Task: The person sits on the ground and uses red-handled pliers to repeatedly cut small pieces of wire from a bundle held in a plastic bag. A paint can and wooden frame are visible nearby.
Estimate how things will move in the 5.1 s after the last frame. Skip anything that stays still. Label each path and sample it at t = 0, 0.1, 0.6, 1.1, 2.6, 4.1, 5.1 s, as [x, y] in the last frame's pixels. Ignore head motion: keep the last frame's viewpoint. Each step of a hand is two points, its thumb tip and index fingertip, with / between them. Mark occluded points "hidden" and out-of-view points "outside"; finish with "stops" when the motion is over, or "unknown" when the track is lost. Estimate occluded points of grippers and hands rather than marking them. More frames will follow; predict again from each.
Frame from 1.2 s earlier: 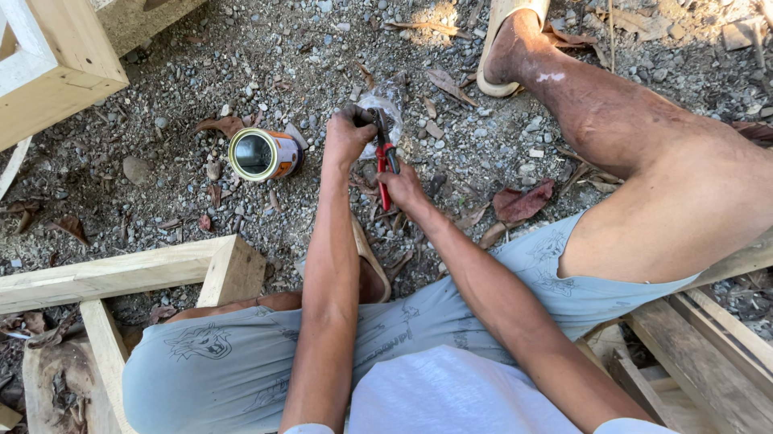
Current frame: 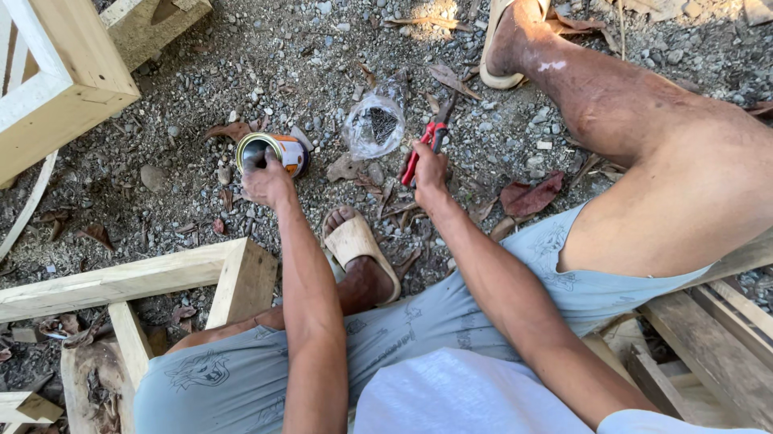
red-handled pliers: [432, 135] [432, 133] [431, 136] [425, 138] [387, 158] [443, 129] [424, 134]
left hand: [270, 151]/[265, 154] [270, 149]/[255, 156] [380, 124]/[376, 119] [372, 125]/[371, 123] [375, 126]/[373, 125] [256, 159]/[254, 152] [377, 132]/[372, 129]
right hand: [417, 143]/[411, 154] [417, 143]/[411, 154] [417, 143]/[411, 153] [412, 147]/[407, 155] [384, 178]/[385, 175] [430, 134]/[423, 145] [412, 143]/[410, 150]

